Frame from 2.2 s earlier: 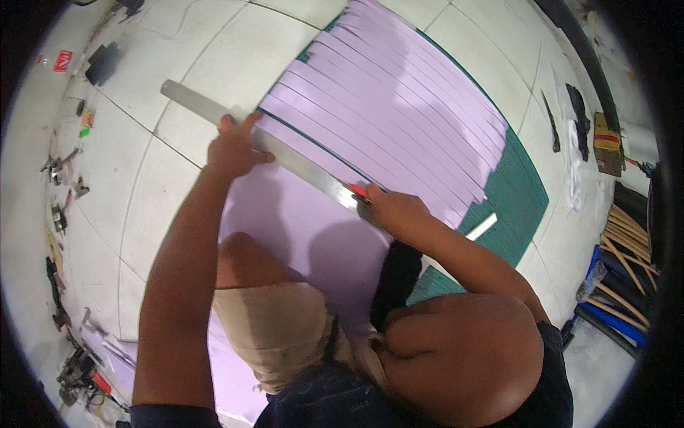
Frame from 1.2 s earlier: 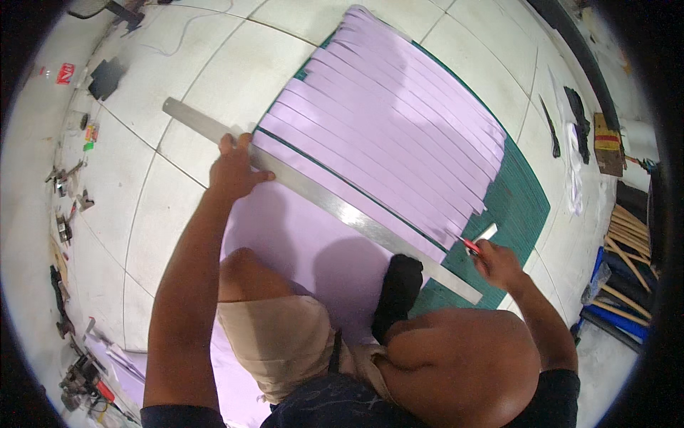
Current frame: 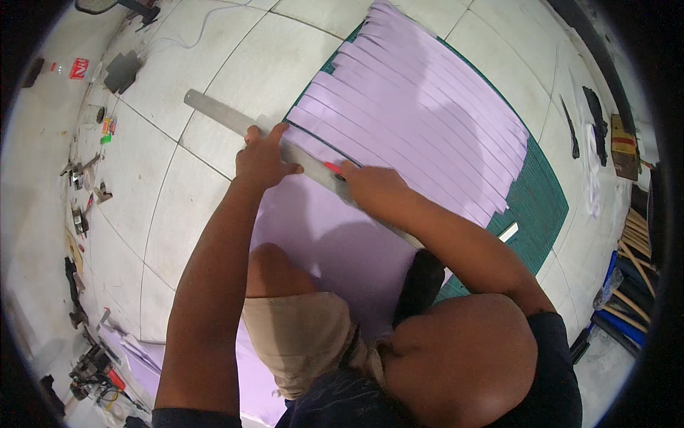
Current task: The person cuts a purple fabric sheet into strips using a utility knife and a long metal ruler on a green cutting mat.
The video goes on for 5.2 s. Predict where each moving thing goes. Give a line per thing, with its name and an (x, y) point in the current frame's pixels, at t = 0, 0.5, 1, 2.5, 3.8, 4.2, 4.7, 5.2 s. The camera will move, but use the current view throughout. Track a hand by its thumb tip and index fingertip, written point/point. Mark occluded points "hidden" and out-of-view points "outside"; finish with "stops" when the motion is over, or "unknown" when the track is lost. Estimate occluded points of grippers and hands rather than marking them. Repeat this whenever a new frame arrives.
red utility knife: (333, 169) (474, 273) (492, 228) (351, 183) (466, 252) (400, 223) (308, 164) (302, 150)
long metal ruler: (326, 177) (347, 198) (342, 195) stops
purple fabric strip: (315, 150) (315, 150) (315, 150) (345, 165) (392, 201) (380, 192) (342, 164) (313, 142)
left hand: (295, 172)/(282, 128) (288, 169)/(277, 125) (290, 147)/(271, 128) (256, 146)/(280, 127) (277, 133)/(264, 131) (279, 131)/(269, 130) (284, 132)/(271, 129) (286, 132)/(274, 130)
right hand: (350, 187)/(350, 179) (486, 286)/(484, 277) (493, 250)/(499, 242) (370, 200)/(369, 191) (456, 262)/(467, 258) (406, 242)/(411, 227) (324, 186)/(328, 172) (324, 175)/(324, 164)

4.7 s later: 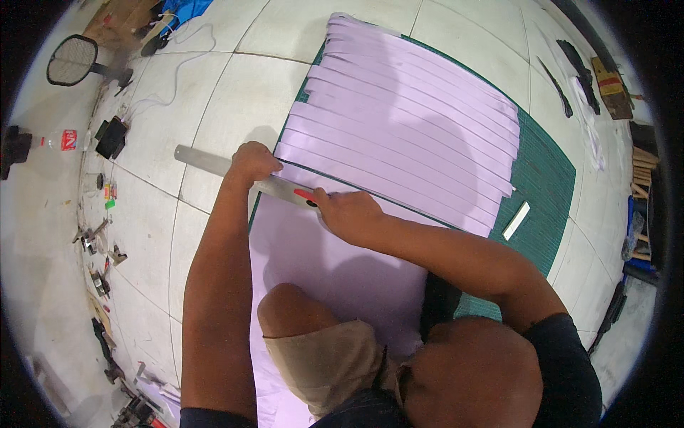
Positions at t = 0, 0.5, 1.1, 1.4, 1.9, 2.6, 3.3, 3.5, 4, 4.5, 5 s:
red utility knife: (305, 195) (296, 183) (440, 241) (488, 262) (491, 233) (486, 231) (490, 254) (487, 252) (486, 255) (490, 252) (485, 260)
long metal ruler: (294, 195) (294, 195) (294, 195) (294, 195) (294, 195) (294, 195) (381, 223) (379, 221) (377, 228) (377, 221) (376, 227)
purple fabric strip: (337, 188) (306, 173) (366, 204) (376, 207) (391, 211) stops
left hand: (276, 167)/(264, 167) (279, 167)/(267, 167) (265, 159)/(256, 161) (261, 160)/(251, 161) (253, 158)/(246, 146) (273, 161)/(269, 154) (253, 168)/(220, 164) (251, 168)/(215, 167) (255, 185)/(221, 176) (298, 207)/(274, 180) (293, 212)/(273, 178)
right hand: (325, 213)/(326, 198) (323, 203)/(320, 192) (462, 255)/(457, 245) (507, 276)/(504, 266) (480, 249)/(491, 243) (473, 244)/(484, 243) (474, 273)/(495, 259) (473, 274)/(492, 260) stops

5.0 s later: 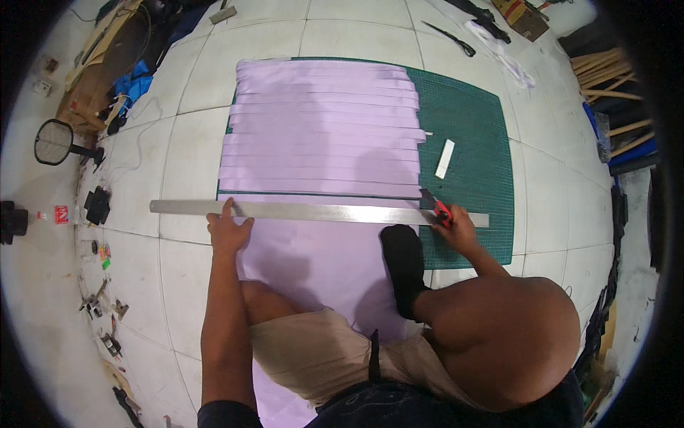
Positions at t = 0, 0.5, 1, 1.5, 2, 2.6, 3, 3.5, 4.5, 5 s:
red utility knife: (439, 209) (440, 209) (443, 210) (443, 217) (449, 216) (452, 143) (465, 142) (426, 164) (428, 168) (364, 127)
long metal ruler: (321, 212) (319, 215) (321, 208) (319, 216) (327, 221) (322, 231) (321, 232) (321, 234) (323, 240) (316, 238)
small white measuring bar: (445, 159) (445, 159) (445, 159) (445, 159) (445, 159) (441, 160) (446, 162) (417, 189) (418, 190) (346, 162)
left hand: (251, 222)/(229, 199) (258, 228)/(229, 201) (263, 229)/(227, 202) (263, 223)/(230, 201) (262, 222)/(229, 200) (253, 225)/(213, 207) (255, 225)/(216, 209) stops
right hand: (436, 229)/(446, 211) (438, 232)/(447, 215) (439, 230)/(445, 211) (440, 230)/(445, 215) (441, 232)/(452, 219) (446, 151)/(456, 142) (450, 152)/(454, 148) (418, 178)/(420, 167) (417, 181)/(420, 172) (355, 147)/(359, 140)

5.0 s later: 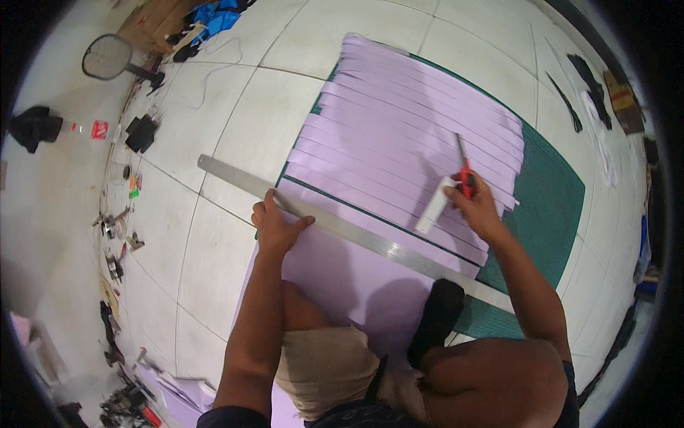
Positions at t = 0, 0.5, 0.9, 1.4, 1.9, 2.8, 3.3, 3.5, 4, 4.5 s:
red utility knife: (465, 171) (322, 133) (324, 132) (322, 134) (332, 135) (507, 232) (500, 231) (499, 232) (531, 217) (311, 200)
long metal ruler: (358, 236) (331, 221) (325, 217) (325, 217) (332, 222) (381, 242) (378, 243) (378, 243) (375, 245) (316, 217)
small white measuring bar: (435, 205) (295, 169) (290, 169) (285, 169) (288, 170) (489, 258) (488, 258) (488, 258) (513, 259) (508, 254)
left hand: (310, 222)/(271, 191) (316, 225)/(276, 189) (316, 225)/(284, 185) (316, 224)/(284, 188) (317, 225)/(269, 190) (299, 214)/(256, 178) (297, 213)/(254, 177) (295, 214)/(254, 179) (291, 213)/(259, 184) (302, 219)/(263, 186)
right hand: (448, 190)/(453, 181) (313, 154)/(326, 145) (314, 154)/(325, 147) (312, 156)/(322, 146) (320, 155)/(329, 148) (492, 240)/(495, 233) (487, 240)/(493, 232) (486, 242)/(492, 231) (514, 227)/(523, 226) (331, 216)/(332, 207)

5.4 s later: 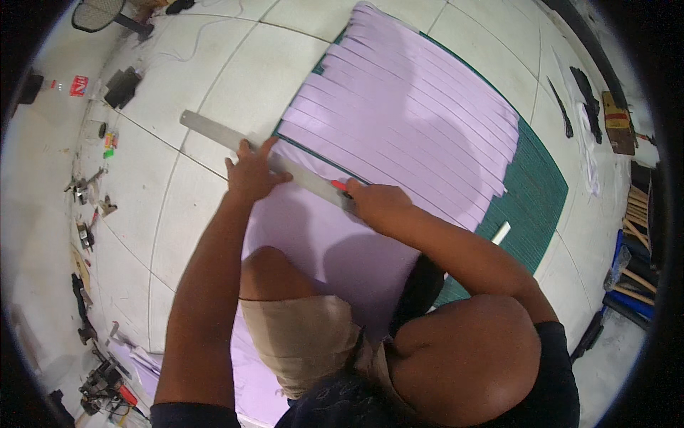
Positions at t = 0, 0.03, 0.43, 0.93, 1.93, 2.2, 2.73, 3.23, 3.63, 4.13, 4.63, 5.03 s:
red utility knife: (339, 186) (347, 190) (452, 257) (487, 264) (282, 159) (318, 177) (473, 269) (459, 243) (289, 161) (281, 159) (422, 235) (482, 272)
long metal ruler: (324, 188) (328, 191) (349, 207) (350, 209) (282, 170) (312, 185) (353, 207) (345, 200) (291, 173) (283, 172) (344, 200) (353, 206)
left hand: (285, 179)/(270, 137) (283, 179)/(269, 137) (277, 177)/(266, 137) (277, 180)/(263, 138) (288, 181)/(268, 135) (286, 180)/(272, 139) (279, 178)/(267, 136) (283, 178)/(262, 133) (285, 180)/(254, 132) (285, 183)/(271, 140) stops
right hand: (356, 204)/(353, 194) (365, 209)/(362, 198) (466, 273)/(465, 263) (498, 275)/(499, 264) (298, 177)/(302, 167) (333, 196)/(333, 183) (484, 280)/(482, 271) (466, 260)/(468, 245) (307, 179)/(310, 171) (299, 176)/(301, 167) (439, 250)/(439, 239) (497, 283)/(499, 275)

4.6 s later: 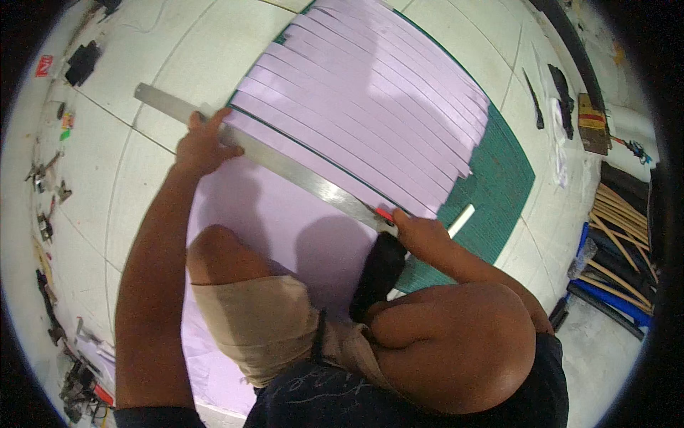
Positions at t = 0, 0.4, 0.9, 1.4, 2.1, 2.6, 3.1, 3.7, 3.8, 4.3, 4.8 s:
red utility knife: (384, 215) (445, 255) (312, 150) (240, 133) (372, 206) (451, 243) (242, 134) (235, 129) (252, 139) (407, 230) (459, 207)
long metal ruler: (301, 177) (311, 183) (286, 168) (242, 146) (305, 176) (312, 182) (248, 153) (239, 145) (258, 155) (314, 183) (315, 192)
left hand: (237, 152)/(227, 108) (236, 150)/(225, 108) (241, 155)/(211, 105) (243, 156)/(215, 106) (236, 150)/(226, 107) (233, 151)/(220, 107) (241, 157)/(207, 108) (242, 156)/(229, 112) (241, 154)/(229, 112) (233, 150)/(223, 107) (222, 132)/(203, 107)
right hand: (402, 231)/(401, 220) (461, 267)/(462, 259) (330, 173)/(335, 161) (256, 150)/(262, 141) (396, 225)/(391, 212) (458, 255)/(461, 248) (258, 154)/(266, 145) (256, 146)/(258, 138) (274, 156)/(275, 148) (425, 247)/(422, 236) (452, 232)/(459, 224)

